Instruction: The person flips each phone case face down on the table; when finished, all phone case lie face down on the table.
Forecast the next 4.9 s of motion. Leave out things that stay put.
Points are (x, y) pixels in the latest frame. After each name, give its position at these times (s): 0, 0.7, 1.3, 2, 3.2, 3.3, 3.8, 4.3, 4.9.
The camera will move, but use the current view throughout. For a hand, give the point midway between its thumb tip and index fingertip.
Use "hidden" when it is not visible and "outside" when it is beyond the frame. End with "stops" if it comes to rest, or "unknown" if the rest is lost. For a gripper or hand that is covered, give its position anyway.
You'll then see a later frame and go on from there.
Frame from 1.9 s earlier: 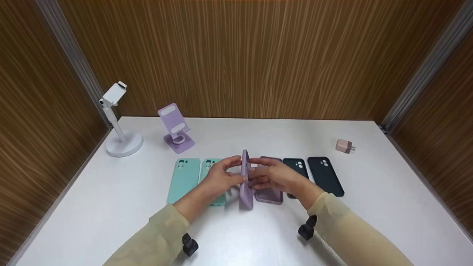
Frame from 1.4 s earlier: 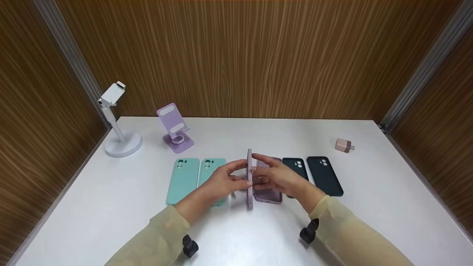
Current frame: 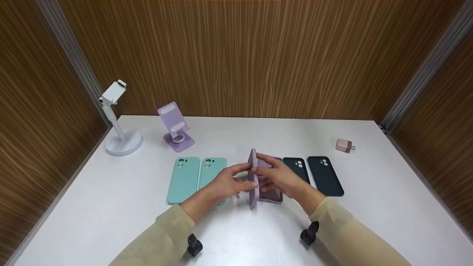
lilac phone case: (253, 179) (252, 172) (241, 170) (241, 174) (242, 178) (241, 178) stops
left hand: (259, 171) (254, 165) (239, 161) (237, 163) (237, 167) stops
right hand: (258, 160) (260, 154) (257, 158) (256, 164) (256, 168) stops

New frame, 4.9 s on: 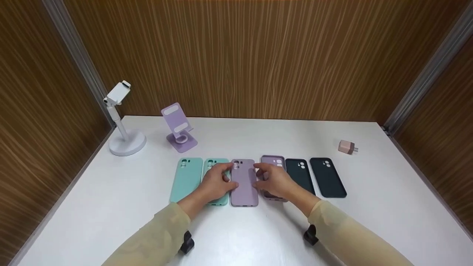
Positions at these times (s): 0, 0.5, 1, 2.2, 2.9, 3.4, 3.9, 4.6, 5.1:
left hand: (239, 171) (243, 166) (267, 162) (269, 172) (270, 171) (272, 165) (272, 165) (283, 168) (286, 171)
right hand: (258, 173) (280, 162) (290, 167) (286, 173) (285, 173) (284, 171) (284, 165) (285, 163) (287, 162)

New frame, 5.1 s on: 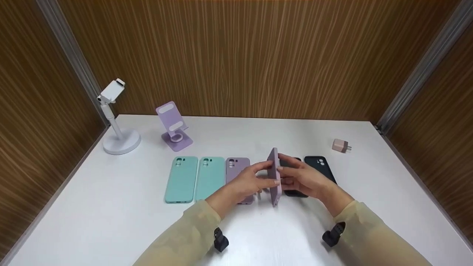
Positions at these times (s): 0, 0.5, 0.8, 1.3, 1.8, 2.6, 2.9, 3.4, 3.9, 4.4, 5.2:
left hand: (281, 169) (282, 169) (280, 169) (279, 167) (273, 165) (265, 164) (263, 165) (262, 167) stops
right hand: (282, 160) (282, 159) (284, 159) (287, 157) (285, 157) (286, 162) (284, 164) (283, 166) (282, 168) stops

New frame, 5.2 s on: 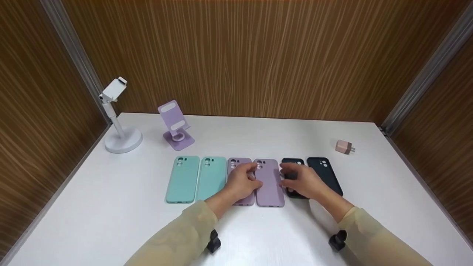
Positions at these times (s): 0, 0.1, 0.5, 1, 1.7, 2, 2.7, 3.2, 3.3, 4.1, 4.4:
left hand: (263, 171) (263, 170) (274, 161) (297, 162) (293, 170) stops
right hand: (284, 172) (287, 170) (307, 164) (314, 171) (309, 172) stops

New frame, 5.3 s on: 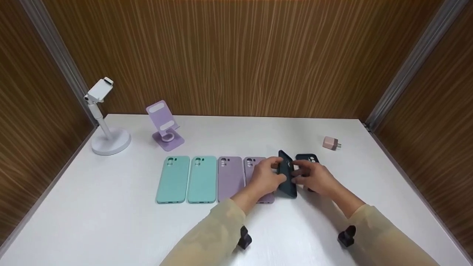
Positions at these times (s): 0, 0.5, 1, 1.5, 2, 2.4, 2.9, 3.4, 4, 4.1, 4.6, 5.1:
left hand: (287, 165) (286, 169) (292, 173) (296, 176) (296, 178) (296, 179) (290, 179) (292, 181) (287, 176) (286, 176) (286, 177) (284, 179)

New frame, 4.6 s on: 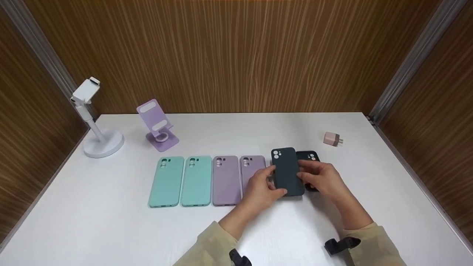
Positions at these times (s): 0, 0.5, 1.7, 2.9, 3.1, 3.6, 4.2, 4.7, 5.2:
left hand: (284, 177) (282, 179) (282, 180) (311, 161) (311, 163) (310, 168) stops
right hand: (302, 166) (300, 169) (300, 172) (328, 157) (326, 160) (323, 165) stops

